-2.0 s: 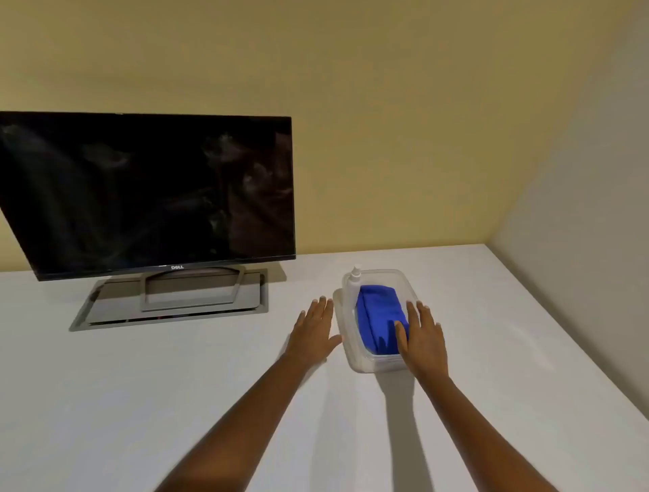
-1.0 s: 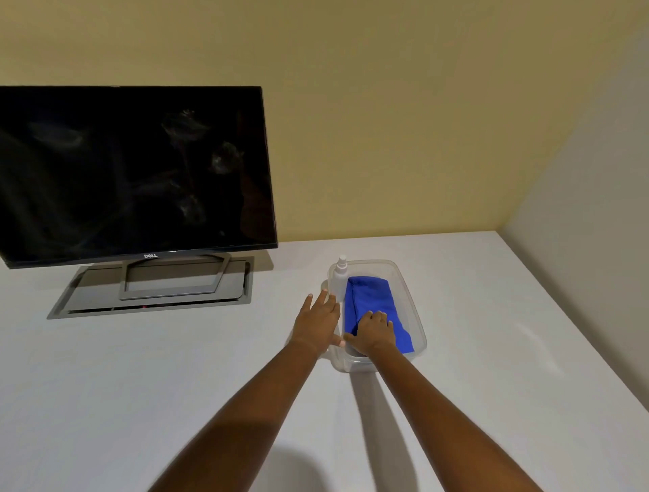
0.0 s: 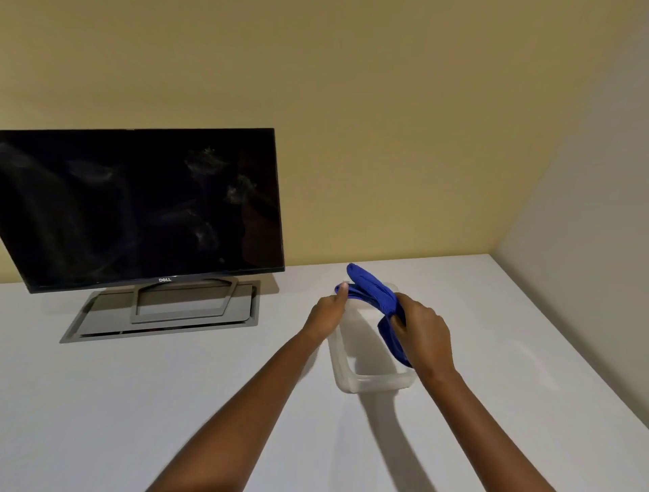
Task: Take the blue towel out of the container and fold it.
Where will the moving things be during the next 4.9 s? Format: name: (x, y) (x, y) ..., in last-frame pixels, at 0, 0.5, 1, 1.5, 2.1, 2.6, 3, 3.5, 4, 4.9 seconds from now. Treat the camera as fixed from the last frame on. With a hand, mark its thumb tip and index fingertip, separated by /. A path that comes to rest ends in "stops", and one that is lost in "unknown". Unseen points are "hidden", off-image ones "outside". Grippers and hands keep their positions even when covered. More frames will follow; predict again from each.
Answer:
blue towel: (380, 301) (297, 321) (284, 328) (260, 335) (276, 341) (267, 364) (269, 304) (280, 374) (283, 378) (282, 360)
left hand: (345, 282)/(354, 311) (302, 268)/(300, 276) (273, 286)/(286, 289) (230, 305)/(237, 301) (252, 312)/(263, 282) (252, 320)/(251, 309) (249, 320)/(253, 311) (274, 369)/(267, 380) (268, 393)/(257, 359) (263, 376)/(252, 362)
right hand: (402, 310)/(398, 308) (304, 331)/(313, 306) (285, 281)/(284, 279) (279, 298)/(275, 299) (273, 308)/(272, 288) (281, 315)/(276, 301) (293, 330)/(284, 329) (299, 423)/(290, 420) (302, 349)/(311, 340) (314, 337)/(311, 332)

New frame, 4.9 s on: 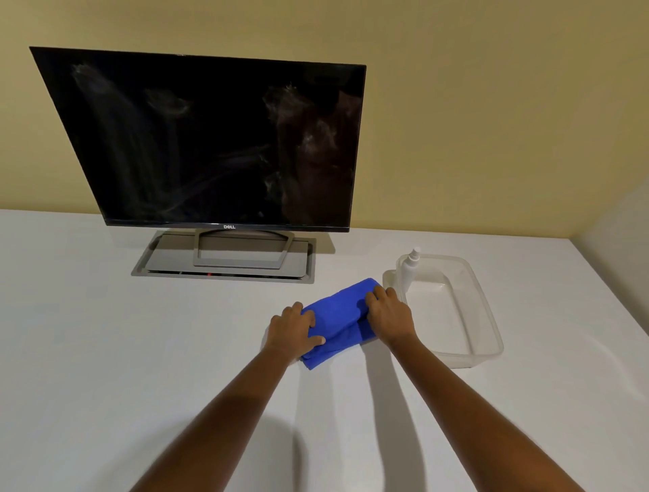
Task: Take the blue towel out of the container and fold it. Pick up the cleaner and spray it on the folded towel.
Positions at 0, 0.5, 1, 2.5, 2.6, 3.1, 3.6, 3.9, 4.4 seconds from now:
blue towel: (340, 322) (337, 327) (335, 329) (319, 313) (318, 317) (318, 327) (327, 314) (333, 314) (338, 314)
small white spray bottle: (408, 272) (408, 272) (408, 272) (408, 272) (408, 272) (408, 272) (408, 272) (413, 270) (421, 268)
left hand: (323, 334)/(311, 319) (308, 315)/(304, 306) (313, 363)/(309, 338) (282, 276)/(280, 273) (284, 284)/(283, 280) (274, 346)/(276, 325) (304, 335)/(295, 308) (314, 307)/(298, 298) (320, 280)/(315, 286)
right hand: (376, 304)/(372, 299) (375, 305)/(374, 304) (365, 349)/(361, 321) (369, 274)/(358, 271) (366, 282)/(358, 276) (345, 352)/(344, 331) (358, 329)/(363, 313) (410, 246)/(417, 236) (432, 255)/(433, 253)

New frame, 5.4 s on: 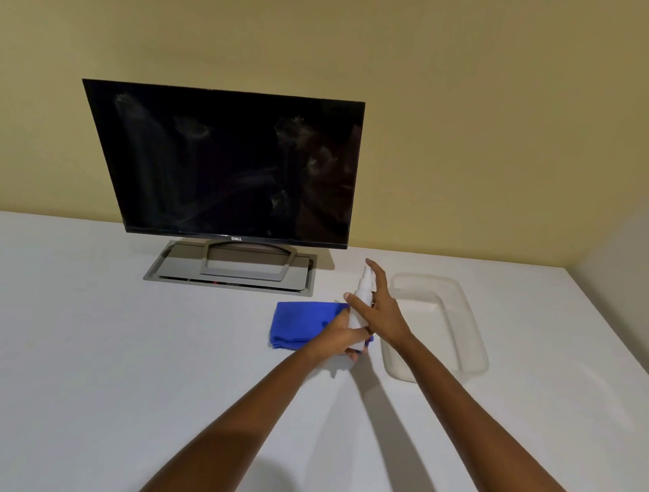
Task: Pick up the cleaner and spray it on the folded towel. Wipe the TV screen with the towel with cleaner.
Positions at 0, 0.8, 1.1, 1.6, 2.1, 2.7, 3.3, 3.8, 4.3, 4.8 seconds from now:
blue towel: (312, 325) (312, 325) (312, 325) (312, 325) (312, 325) (312, 325) (317, 325) (319, 326) (320, 325) (307, 295)
small white spray bottle: (362, 302) (344, 338) (337, 310) (323, 319) (339, 315) (367, 326) (375, 334) (373, 343) (371, 348) (371, 348)
left hand: (373, 328)/(373, 318) (265, 318)/(270, 322) (268, 318)/(276, 325) (263, 323)/(263, 326) (258, 322)/(258, 327) (268, 318)/(269, 325) (273, 329)/(273, 334) (274, 331)/(274, 341) (284, 330)/(280, 338) (299, 274)/(301, 279)
right hand: (347, 292)/(366, 259) (328, 327)/(337, 304) (326, 314)/(340, 273) (329, 332)/(330, 296) (343, 326)/(354, 293) (369, 338)/(381, 309) (363, 328)/(378, 324) (362, 340)/(377, 336) (370, 379)/(371, 377) (305, 308)/(329, 283)

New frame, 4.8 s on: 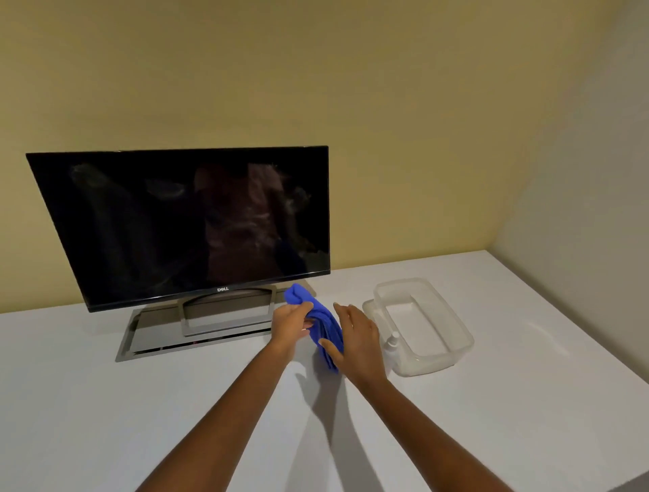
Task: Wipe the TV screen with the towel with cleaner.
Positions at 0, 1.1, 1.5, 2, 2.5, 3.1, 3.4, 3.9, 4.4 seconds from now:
blue towel: (319, 323) (264, 272) (229, 259) (141, 190) (117, 197) (124, 206) (94, 190) (141, 279) (135, 182)
left hand: (309, 305)/(314, 309) (273, 214)/(262, 220) (195, 191)/(203, 194) (26, 146)/(31, 138) outside/(41, 145) outside/(40, 145) outside/(34, 146) outside/(36, 150) outside/(54, 185)
right hand: (323, 334)/(336, 306) (252, 254)/(278, 201) (219, 228)/(233, 187) (119, 163)/(128, 118) (65, 177)/(87, 140) (96, 208)/(69, 164) (44, 186)/(37, 143) (123, 303)/(82, 282) (86, 165)/(81, 129)

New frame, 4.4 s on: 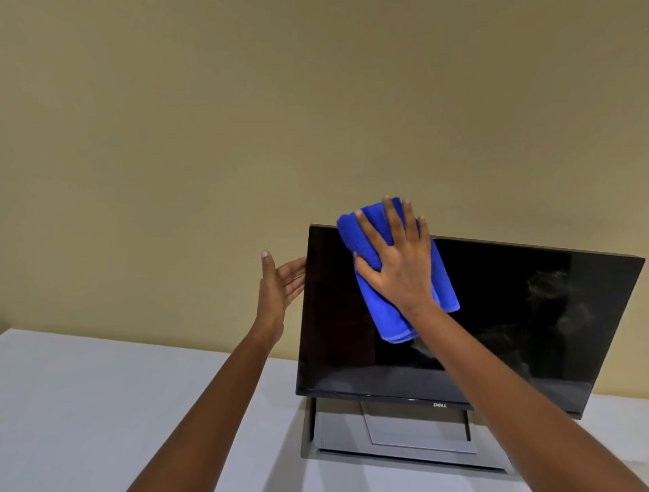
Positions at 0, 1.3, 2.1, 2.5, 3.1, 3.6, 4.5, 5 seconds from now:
blue towel: (396, 270) (352, 354) (445, 285) (392, 391) (487, 287) (414, 395) (449, 387) (551, 309)
left hand: (265, 251)/(308, 255) (264, 278)/(304, 280) (383, 247)/(368, 221) (366, 237)/(367, 228) (369, 240)/(367, 230) (365, 241)/(368, 231) (368, 245)/(366, 231) (411, 241)/(401, 234)
right hand: (357, 246)/(363, 207) (330, 379)/(308, 341) (405, 287)/(398, 241) (382, 426)/(351, 391) (446, 273)/(457, 229) (400, 423)/(371, 390) (425, 408)/(404, 364) (514, 305)/(515, 263)

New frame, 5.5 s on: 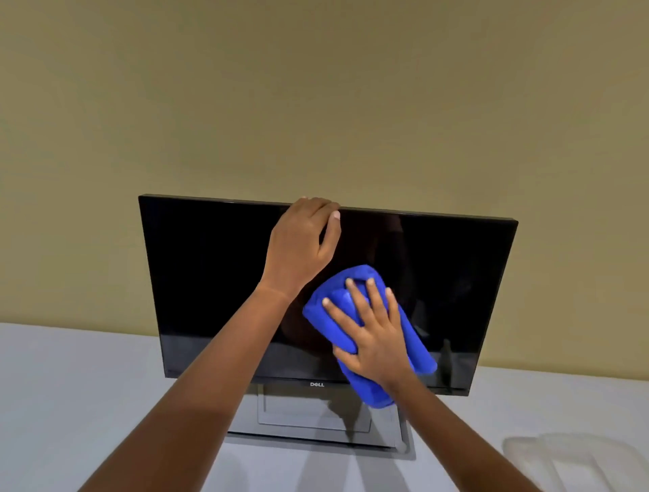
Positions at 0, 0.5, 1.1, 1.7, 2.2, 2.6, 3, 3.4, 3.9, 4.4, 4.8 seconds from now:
blue towel: (367, 334) (403, 347) (422, 342) (471, 305) (455, 335) (432, 383) (440, 296) (350, 309) (477, 293) (385, 292) (448, 298)
left hand: (332, 212)/(332, 215) (349, 207)/(340, 212) (419, 220)/(404, 215) (411, 214)/(405, 216) (414, 212)/(406, 214) (408, 200)/(398, 227) (408, 177)/(411, 214) (405, 167)/(412, 212) (409, 159)/(413, 212) (410, 158)/(412, 212) (307, 166)/(328, 198)
right hand: (333, 337)/(326, 292) (373, 353)/(354, 315) (387, 349)/(382, 301) (439, 300)/(432, 257) (448, 314)/(485, 291) (429, 352)/(474, 343) (418, 253)/(462, 233) (298, 302)/(309, 263) (440, 273)/(468, 233) (328, 273)/(351, 233) (420, 267)/(453, 236)

